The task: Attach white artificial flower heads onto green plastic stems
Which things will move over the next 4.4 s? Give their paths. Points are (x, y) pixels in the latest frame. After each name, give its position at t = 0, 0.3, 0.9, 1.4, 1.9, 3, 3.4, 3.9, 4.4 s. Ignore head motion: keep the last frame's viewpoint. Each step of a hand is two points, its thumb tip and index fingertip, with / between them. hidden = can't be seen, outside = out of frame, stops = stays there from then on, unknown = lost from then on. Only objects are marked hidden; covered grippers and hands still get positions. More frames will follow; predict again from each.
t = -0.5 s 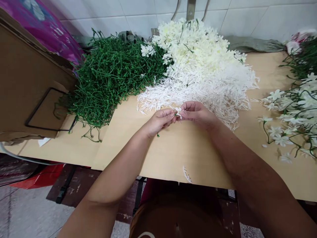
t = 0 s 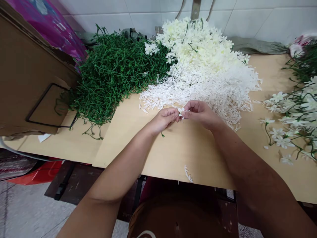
white artificial flower head: (181, 112) (180, 113) (181, 115) (182, 116) (182, 115) (183, 113) (180, 113) (179, 116) (187, 122)
right hand: (180, 116)/(185, 114) (180, 114)/(185, 114) (178, 118)/(184, 116) (178, 120)/(183, 117) (177, 119)/(184, 116) (181, 115)/(183, 114) (176, 115)/(180, 114) (174, 119)/(180, 116) (186, 127)/(188, 123)

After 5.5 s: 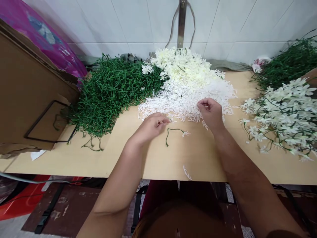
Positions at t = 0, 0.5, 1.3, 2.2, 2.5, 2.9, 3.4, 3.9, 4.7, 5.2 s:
white artificial flower head: hidden (172, 118) (166, 108) (180, 115) stops
white plastic stamen piece: hidden (201, 113) (192, 113) (185, 114) (185, 115) (183, 115) stops
left hand: (165, 125)/(170, 125) (168, 119)/(171, 117) (167, 109)/(166, 108) (182, 115)/(179, 114) (182, 115)/(179, 114) (182, 115)/(179, 114) (183, 116)/(179, 115) (183, 116)/(179, 115) (186, 115)/(183, 113) (184, 114)/(179, 116)
right hand: (198, 105)/(199, 105) (198, 103)/(202, 107) (190, 107)/(193, 111) (186, 113)/(187, 115) (185, 114)/(187, 116) (184, 115)/(186, 117) (183, 116)/(186, 118) (183, 116)/(185, 117) stops

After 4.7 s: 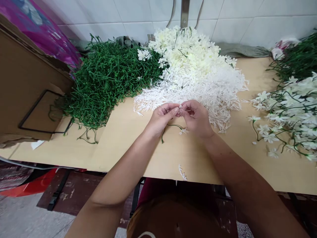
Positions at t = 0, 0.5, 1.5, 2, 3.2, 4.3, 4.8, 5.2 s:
green plastic stem: (169, 125) (169, 125) (169, 125) (169, 125) (169, 113) (159, 133) (159, 134) (162, 134)
white artificial flower head: (184, 131) (184, 131) (184, 131) (184, 131) (167, 123) (161, 144) (162, 144) (168, 142)
white artificial flower head: (180, 109) (179, 110) (178, 110) (181, 111) (179, 114) (174, 117) stops
white plastic stamen piece: (181, 109) (179, 110) (178, 110) (181, 111) (180, 114) (175, 117) stops
left hand: (183, 109)/(180, 107) (182, 109)/(175, 111) (182, 108)/(176, 112) (185, 110)/(178, 110) (174, 112)/(172, 113) (175, 117)/(172, 123) stops
right hand: (180, 110)/(182, 111) (180, 109)/(183, 110) (179, 110)/(182, 112) (179, 106)/(185, 108) (179, 113)/(180, 113) (169, 120)/(177, 116) stops

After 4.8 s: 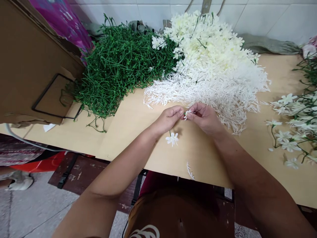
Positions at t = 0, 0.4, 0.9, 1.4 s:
white artificial flower head: (172, 139) (178, 139) (179, 137) (175, 139)

